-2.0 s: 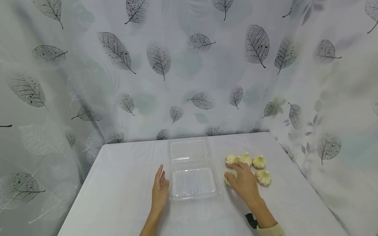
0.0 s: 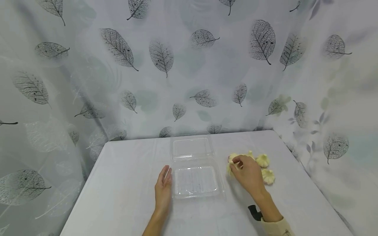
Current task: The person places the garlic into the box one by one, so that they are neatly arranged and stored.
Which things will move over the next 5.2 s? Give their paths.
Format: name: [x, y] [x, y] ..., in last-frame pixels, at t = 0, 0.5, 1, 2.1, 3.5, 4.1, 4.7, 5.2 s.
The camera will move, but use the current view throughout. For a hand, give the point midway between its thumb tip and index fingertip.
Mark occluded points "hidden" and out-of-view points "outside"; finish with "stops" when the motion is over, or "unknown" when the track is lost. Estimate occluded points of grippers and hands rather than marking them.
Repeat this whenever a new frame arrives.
pale garlic bulb: [233, 168] [231, 166] [228, 164] [221, 162] [211, 162] [208, 164] [207, 167] [207, 169]
right hand: [234, 164] [232, 162] [229, 159] [222, 157] [213, 158] [211, 160] [210, 163] [209, 163]

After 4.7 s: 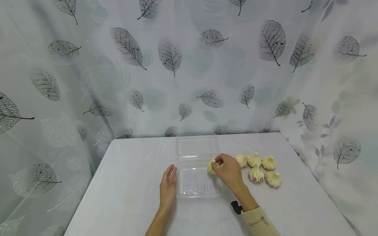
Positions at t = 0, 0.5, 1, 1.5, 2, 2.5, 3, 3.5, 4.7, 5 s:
right hand: [216, 163] [215, 164] [213, 164] [212, 164] [213, 163] [219, 162] [232, 162] [243, 163] [255, 164] [256, 163]

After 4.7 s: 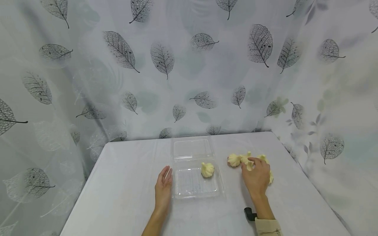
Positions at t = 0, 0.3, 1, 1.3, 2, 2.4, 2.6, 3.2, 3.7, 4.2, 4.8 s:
purple-streaked garlic bulb: [249, 170] [249, 170] [248, 172] [248, 172] [248, 173] [248, 172] [247, 171] [246, 169] [244, 168] [243, 165] [241, 164]

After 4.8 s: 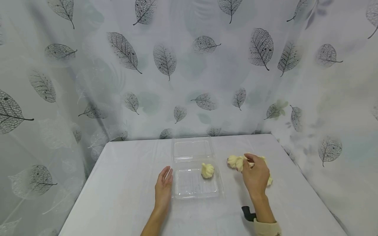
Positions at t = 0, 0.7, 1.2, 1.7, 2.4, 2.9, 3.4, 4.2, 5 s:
purple-streaked garlic bulb: [241, 165] [237, 165] [235, 165] [232, 166] [227, 166] [224, 167] [220, 168] [213, 170] [207, 172]
right hand: [247, 158] [243, 158] [240, 158] [237, 158] [232, 159] [228, 159] [224, 161] [217, 164] [210, 165]

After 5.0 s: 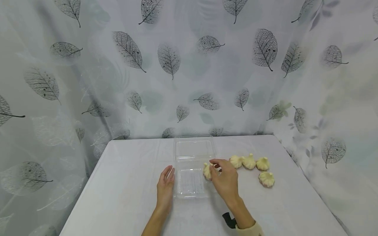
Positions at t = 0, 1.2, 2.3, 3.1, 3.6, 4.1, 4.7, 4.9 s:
purple-streaked garlic bulb: [209, 171] [201, 172] [198, 173] [194, 171] [195, 169] [194, 173] stops
right hand: [213, 165] [204, 164] [200, 166] [198, 166] [198, 164] [198, 165] stops

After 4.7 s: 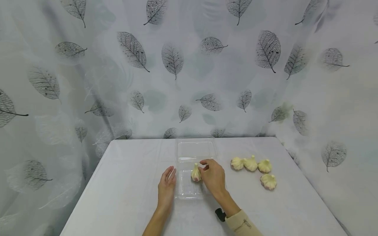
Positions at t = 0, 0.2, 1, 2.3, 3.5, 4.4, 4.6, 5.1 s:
right hand: [201, 165] [202, 165] [214, 164] [235, 165] [261, 166] [272, 171] [272, 173] [274, 175]

